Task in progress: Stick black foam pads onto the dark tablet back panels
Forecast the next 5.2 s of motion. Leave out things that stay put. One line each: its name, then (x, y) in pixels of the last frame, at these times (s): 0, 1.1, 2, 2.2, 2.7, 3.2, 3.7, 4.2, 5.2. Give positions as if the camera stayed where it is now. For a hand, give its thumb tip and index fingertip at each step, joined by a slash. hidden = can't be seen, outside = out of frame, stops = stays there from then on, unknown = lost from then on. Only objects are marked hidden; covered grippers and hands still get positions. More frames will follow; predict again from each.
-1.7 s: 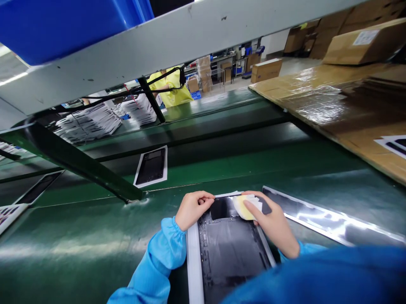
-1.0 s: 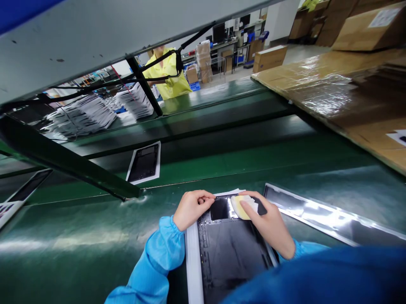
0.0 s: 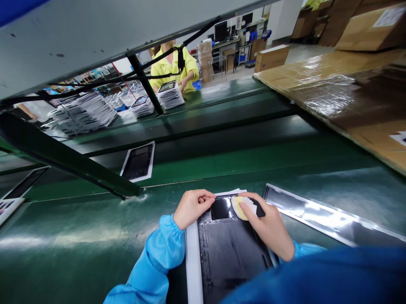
yellow and white wiping pad: (244, 208) (243, 208) (243, 208) (242, 209) (221, 206) (231, 207) (257, 214) (272, 214) (260, 228)
dark tablet back panel on white sheet: (233, 252) (233, 252) (233, 252) (233, 252) (233, 252) (233, 252) (233, 252) (233, 252) (232, 233)
black foam pad: (225, 208) (224, 209) (223, 209) (223, 208) (222, 208) (221, 208) (224, 204) (226, 203) (228, 201)
left hand: (213, 200)/(216, 200) (214, 202)/(216, 198) (211, 204)/(211, 197) (209, 212)/(216, 207) (212, 230)/(218, 220) (213, 228)/(217, 212) (242, 232)/(241, 212) (242, 214)/(241, 205) (228, 188)/(230, 189)
right hand: (241, 202)/(238, 198) (239, 204)/(237, 199) (239, 204)/(237, 200) (239, 203)/(236, 199) (221, 201)/(216, 196) (234, 202)/(230, 198) (256, 210)/(252, 203) (273, 210)/(269, 201) (262, 218)/(251, 217)

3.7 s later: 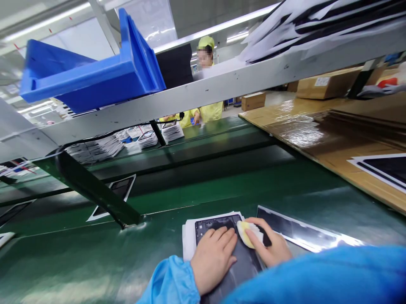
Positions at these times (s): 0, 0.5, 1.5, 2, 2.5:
yellow and white wiping pad: (249, 234) (263, 234) (254, 249) hidden hidden
dark tablet back panel on white sheet: (227, 266) (227, 266) (226, 250) (219, 212) (214, 188)
black foam pad: (220, 226) (221, 225) (224, 222) (218, 189) (215, 167)
left hand: (238, 255)/(236, 234) (237, 236)/(236, 228) (222, 209)/(225, 211) (212, 213)/(208, 192) (194, 185)/(197, 185)
right hand: (247, 229)/(245, 223) (262, 228)/(260, 221) (254, 238)/(246, 239) unknown

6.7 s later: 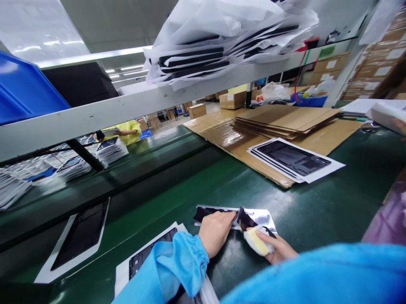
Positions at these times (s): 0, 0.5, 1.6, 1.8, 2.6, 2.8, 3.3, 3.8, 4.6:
yellow and white wiping pad: (258, 240) (256, 236) (266, 249) (276, 244) (203, 241) (186, 240) (172, 239) stops
black foam pad: hidden hidden (223, 237) (205, 241) (155, 251) (159, 251) (154, 253) stops
glossy backing strip of foam pads: (237, 219) (237, 219) (232, 223) (232, 224) (222, 219) stops
left hand: (231, 221)/(235, 216) (235, 237)/(237, 234) (207, 230)/(212, 232) (175, 230)/(184, 233) (141, 249)/(146, 251) (146, 249)/(150, 250) stops
right hand: (254, 231)/(250, 229) (254, 228)/(248, 225) (258, 244)/(253, 246) (268, 239)/(261, 232) unknown

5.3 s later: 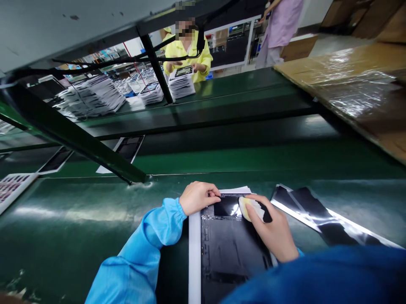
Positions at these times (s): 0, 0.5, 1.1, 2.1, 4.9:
yellow and white wiping pad: (251, 209) (251, 209) (251, 209) (250, 208) (267, 226)
dark tablet back panel on white sheet: (233, 247) (233, 247) (233, 247) (233, 247) (264, 249)
black foam pad: (227, 206) (227, 206) (227, 207) (228, 206) (239, 206)
left hand: (218, 199)/(219, 198) (218, 199)/(219, 198) (217, 198)/(219, 198) (208, 210)/(220, 203) (237, 191)/(233, 195)
right hand: (248, 205)/(246, 200) (248, 205)/(246, 201) (247, 206)/(246, 201) (246, 202)/(243, 198) (286, 221)/(275, 211)

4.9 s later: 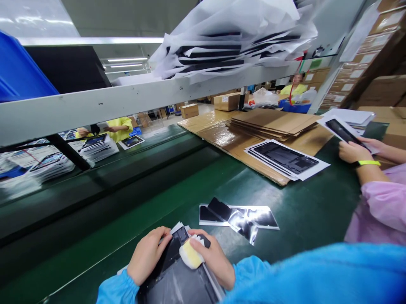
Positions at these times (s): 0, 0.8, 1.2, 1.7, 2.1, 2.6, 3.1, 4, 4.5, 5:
yellow and white wiping pad: (193, 253) (206, 239) (222, 218) (259, 267) (258, 268) (261, 263) (250, 263) (241, 255) (249, 234) (250, 231)
dark tablet back panel on white sheet: (174, 280) (195, 270) (198, 231) (128, 208) (87, 231) stops
black foam pad: (171, 251) (181, 231) (196, 192) hidden hidden hidden hidden hidden hidden hidden
black foam pad: hidden hidden hidden (241, 227) (241, 227) (247, 224) (246, 223) (242, 213) (235, 216) (222, 209)
left hand: (169, 235)/(169, 241) (163, 233)/(159, 211) (165, 229)/(170, 223) (133, 197)/(135, 193) (234, 236)/(234, 213) (241, 241)/(235, 214) (244, 242)/(236, 215) (245, 219)/(241, 213) (231, 216)/(236, 217) (217, 202)/(220, 204)
right hand: (202, 237)/(195, 233) (203, 227)/(199, 228) (223, 207)/(219, 203) (258, 257)/(252, 254) (256, 259)/(251, 256) (255, 253)/(250, 252) (243, 250)/(239, 249) (235, 245)/(228, 235) (248, 219)/(240, 214) (244, 216)/(241, 224)

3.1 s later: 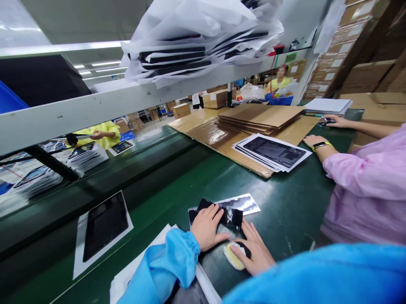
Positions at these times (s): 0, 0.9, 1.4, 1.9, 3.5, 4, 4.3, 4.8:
yellow and white wiping pad: (236, 255) (227, 249) (233, 227) (235, 225) hidden hidden hidden (176, 251)
black foam pad: (232, 217) (227, 208) (219, 211) (206, 207) hidden hidden (142, 259) (153, 269)
left hand: (231, 236)/(223, 210) (229, 214)/(227, 208) (216, 212)/(222, 212) (202, 200)/(206, 202) unknown
right hand: (229, 244)/(227, 243) (221, 240)/(215, 231) (232, 213)/(225, 210) (229, 211)/(227, 219) unknown

